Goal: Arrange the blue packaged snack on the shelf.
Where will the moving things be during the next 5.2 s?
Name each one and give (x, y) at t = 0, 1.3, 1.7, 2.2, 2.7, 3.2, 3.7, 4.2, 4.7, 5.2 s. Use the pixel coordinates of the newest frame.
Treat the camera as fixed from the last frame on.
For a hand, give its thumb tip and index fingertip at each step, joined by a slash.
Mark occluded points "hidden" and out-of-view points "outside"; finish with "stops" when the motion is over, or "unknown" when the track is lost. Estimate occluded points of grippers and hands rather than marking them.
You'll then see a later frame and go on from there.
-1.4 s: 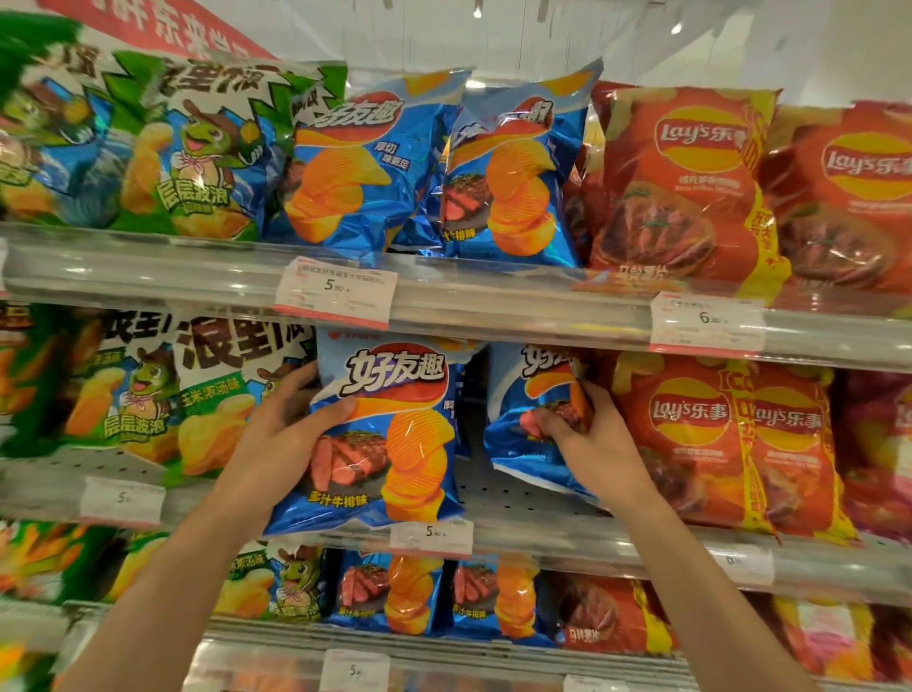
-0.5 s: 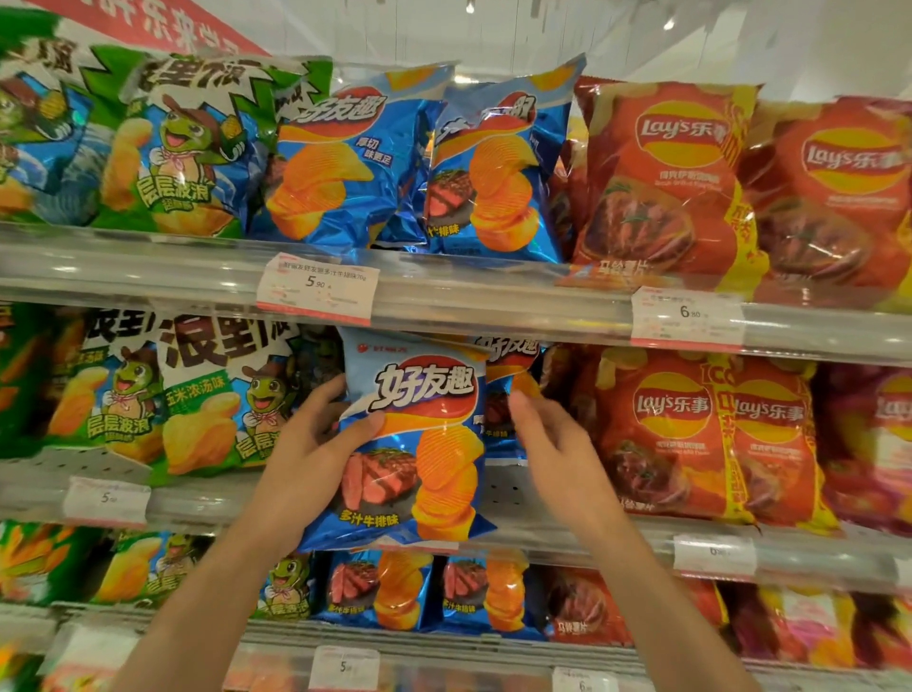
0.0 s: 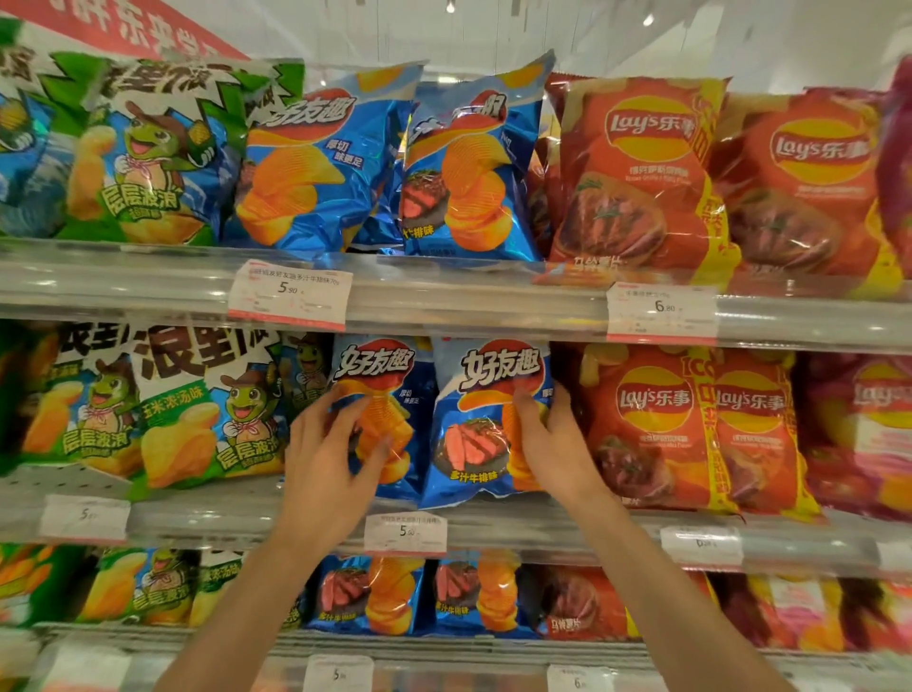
blue steak-flavor chip bag: (487, 421) (487, 426) (487, 426) (497, 424) (500, 417) (503, 422) (506, 425) stops
left hand: (388, 438)/(370, 402) (353, 480)/(359, 448) (404, 460)/(407, 431) (481, 370)/(435, 355) (474, 367)/(460, 358) (485, 364)/(473, 358) (482, 370)/(457, 353) (506, 392)/(469, 342) (498, 405)/(473, 363) (403, 464)/(413, 452)
right hand: (521, 385)/(533, 374) (560, 495)/(557, 491) (588, 465)/(581, 455) (530, 379)/(530, 380) (534, 367)/(542, 358) (533, 371)/(541, 378) (533, 379)/(546, 377) (532, 398)/(567, 352) (539, 404)/(559, 363) (566, 472)/(560, 471)

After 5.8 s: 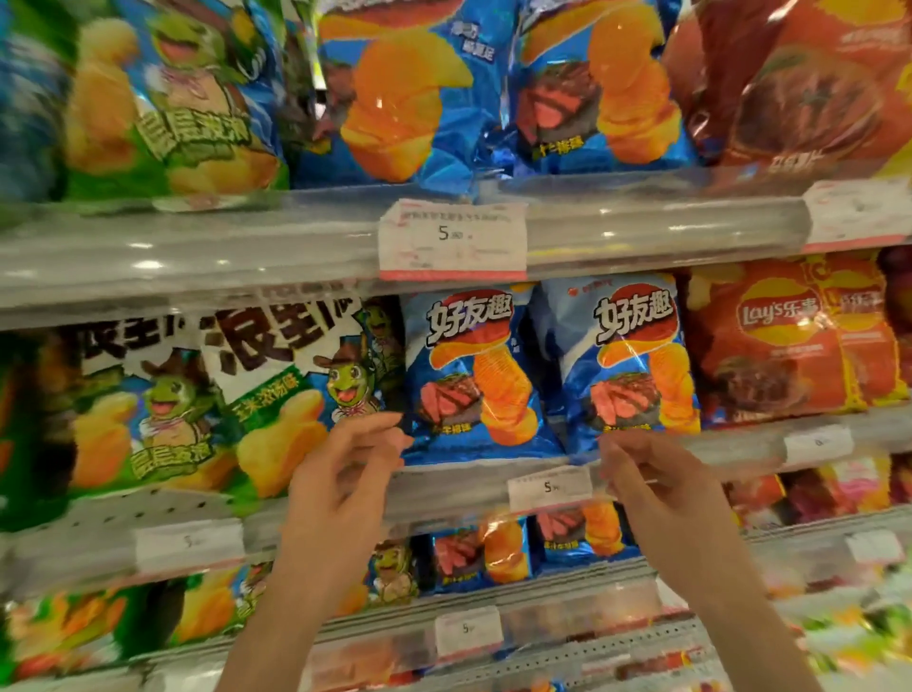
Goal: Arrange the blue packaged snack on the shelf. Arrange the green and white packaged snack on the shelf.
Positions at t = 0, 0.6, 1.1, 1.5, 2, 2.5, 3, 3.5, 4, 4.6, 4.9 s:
left hand: (390, 437)/(404, 420) (465, 318)/(411, 307) (447, 326)/(422, 333) (458, 335)/(420, 286) (458, 325)/(431, 303) (518, 378)/(492, 315) (517, 377)/(488, 314) (366, 504)/(372, 473) (252, 589)/(271, 560) (186, 593)/(224, 564) (138, 520)/(154, 499)
right hand: (611, 448)/(598, 452) (483, 306)/(509, 320) (496, 312)/(502, 318) (494, 325)/(523, 278) (500, 333)/(512, 292) (577, 357)/(605, 303) (579, 356)/(608, 306) (568, 491)/(559, 474) (520, 586)/(511, 572) (504, 566)/(493, 552) (425, 502)/(416, 498)

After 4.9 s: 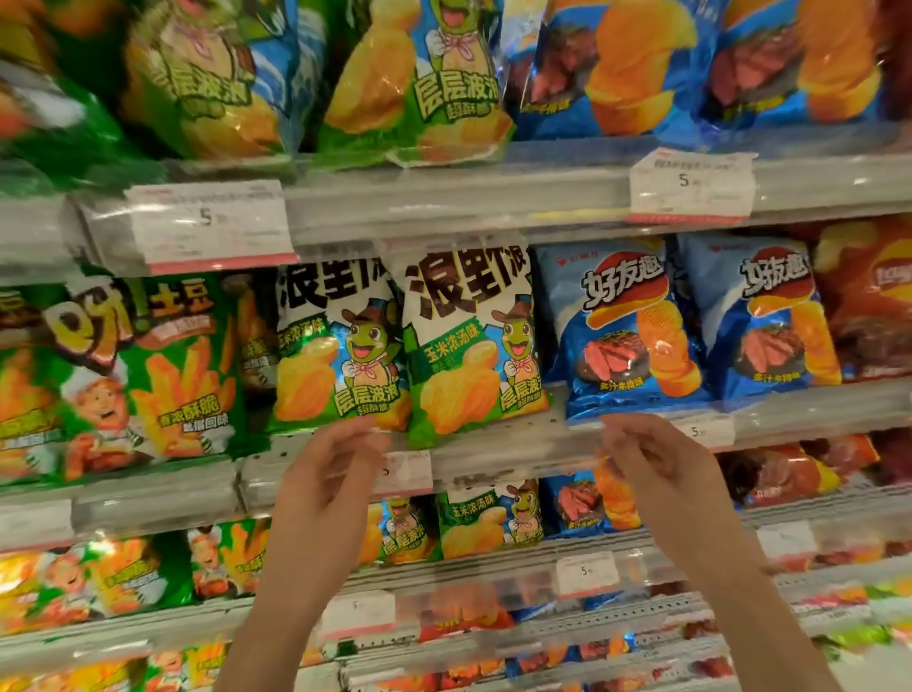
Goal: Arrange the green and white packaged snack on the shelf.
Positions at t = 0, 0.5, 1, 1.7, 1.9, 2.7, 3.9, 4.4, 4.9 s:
green and white corn snack bag: (473, 340) (476, 336) (486, 340) (488, 341) (488, 344) (491, 339) (499, 337) stops
left hand: (380, 439)/(387, 423) (469, 299)/(431, 256) (452, 267)/(412, 275) (441, 260)/(403, 260) (439, 256)/(399, 253) (478, 296)/(440, 247) (409, 497)/(416, 485) (310, 517)/(326, 521) (254, 430)/(246, 381)
right hand: (612, 433)/(602, 430) (498, 298)/(503, 296) (510, 274)/(517, 274) (505, 277)/(513, 277) (512, 270)/(527, 286) (511, 315)/(536, 245) (610, 484)/(601, 488) (537, 525)/(528, 532) (371, 423)/(368, 413)

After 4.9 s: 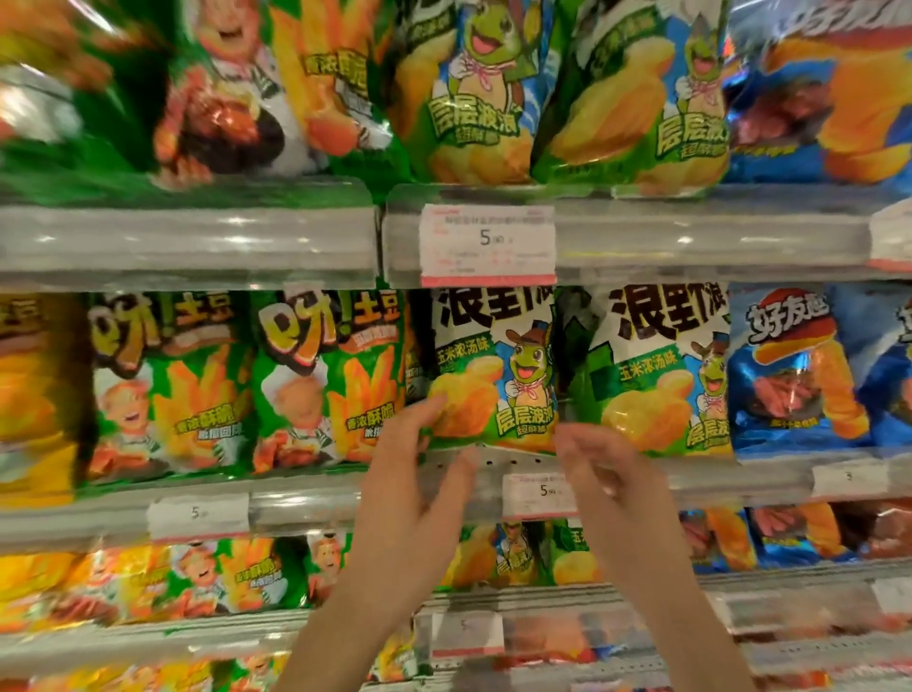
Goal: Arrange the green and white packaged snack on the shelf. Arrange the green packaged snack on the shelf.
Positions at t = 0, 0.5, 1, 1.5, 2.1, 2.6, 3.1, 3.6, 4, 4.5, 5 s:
green and white corn snack bag: (492, 367) (501, 372) (500, 375) (512, 375) (526, 373) (530, 373) (524, 369) stops
left hand: (471, 443)/(450, 394) (516, 329)/(462, 327) (510, 332)/(449, 315) (504, 333)/(453, 318) (539, 351)/(449, 298) (546, 359)/(459, 304) (515, 412)/(473, 359) (366, 548)/(374, 534) (240, 554)/(262, 547) (249, 441)/(243, 408) (323, 355)/(258, 299)
right hand: (561, 444)/(551, 433) (520, 307)/(555, 299) (531, 309)/(559, 307) (557, 305)/(563, 310) (609, 381)/(650, 318) (616, 382)/(651, 317) (643, 413)/(661, 367) (553, 556)/(542, 546) (490, 592)/(473, 590) (434, 446)/(425, 434) (359, 370)/(398, 335)

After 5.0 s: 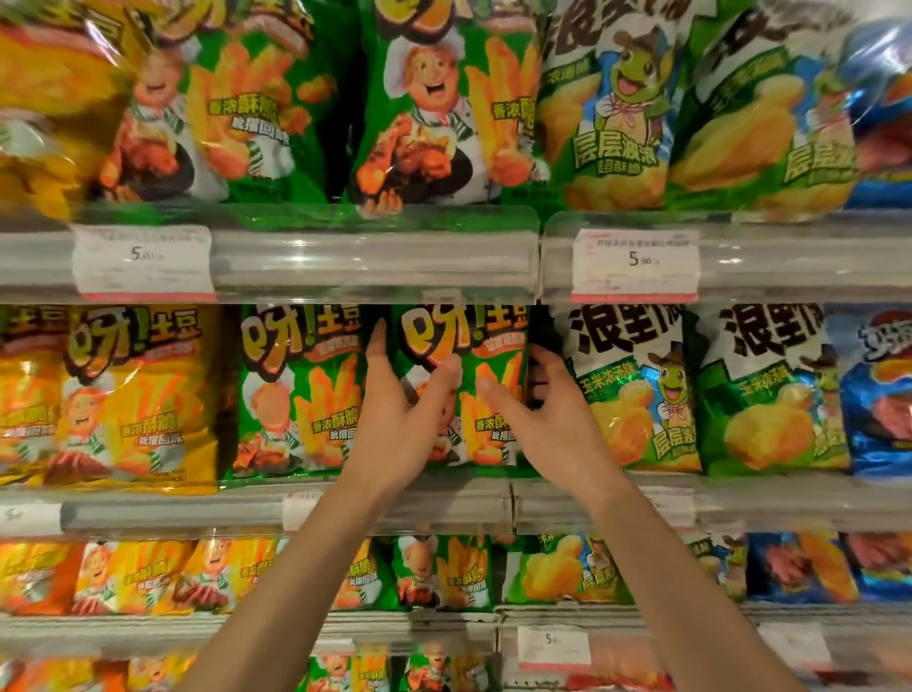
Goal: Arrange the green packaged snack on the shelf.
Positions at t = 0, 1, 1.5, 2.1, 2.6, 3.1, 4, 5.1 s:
green potato stick bag with chef: (459, 385) (474, 393) (477, 390) (484, 386) stops
green potato stick bag with chef: (296, 390) (296, 390) (296, 390) (296, 390) (296, 390) (296, 390) (313, 387) (319, 388)
left hand: (453, 365)/(391, 312) (456, 354)/(412, 321) (436, 330)/(406, 310) (475, 373)/(448, 311) (400, 491)/(409, 473) (303, 546)/(323, 542) (268, 344)/(235, 318) (271, 334)/(262, 293)
right hand: (482, 379)/(516, 348) (503, 346)/(521, 322) (504, 337)/(536, 309) (493, 396)/(521, 322) (558, 500)/(549, 513) (535, 572)/(522, 576) (308, 349)/(376, 330) (315, 360)/(315, 335)

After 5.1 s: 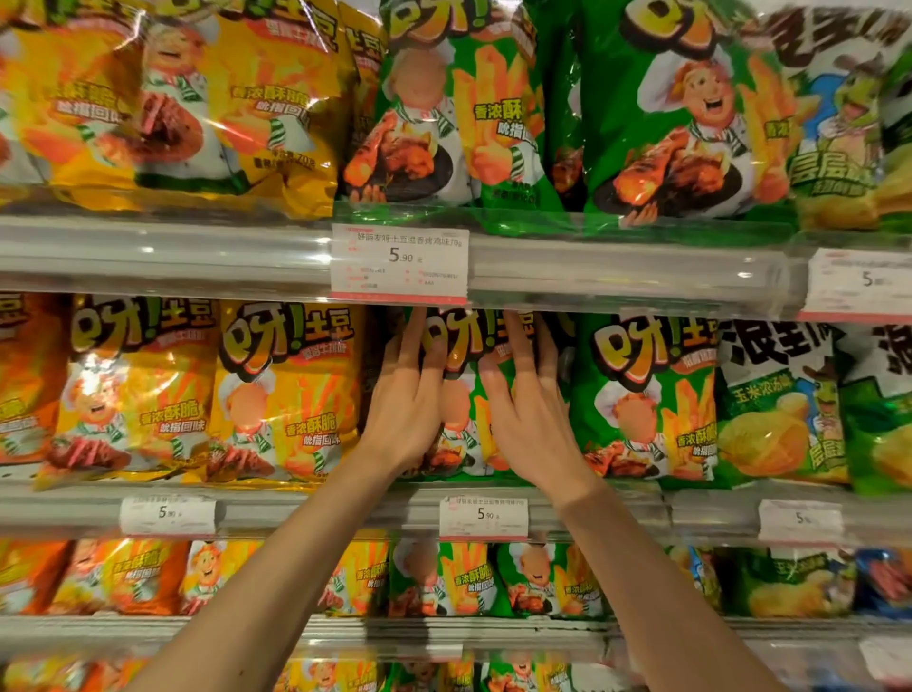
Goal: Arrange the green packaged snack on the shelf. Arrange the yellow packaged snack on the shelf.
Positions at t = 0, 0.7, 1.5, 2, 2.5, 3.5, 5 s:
yellow potato stick bag with chef: (285, 391) (285, 391) (285, 391) (285, 391) (285, 391) (285, 391) (311, 396)
left hand: (435, 337)/(419, 296) (478, 378)/(414, 307) (445, 361)/(394, 322) (457, 358)/(417, 329) (377, 462)/(377, 419) (184, 469)/(194, 442) (276, 332)/(251, 316)
right hand: (483, 366)/(474, 340) (583, 387)/(639, 336) (490, 367)/(547, 328) (504, 355)/(538, 342) (524, 467)/(534, 434) (405, 508)/(388, 509) (326, 354)/(368, 366)

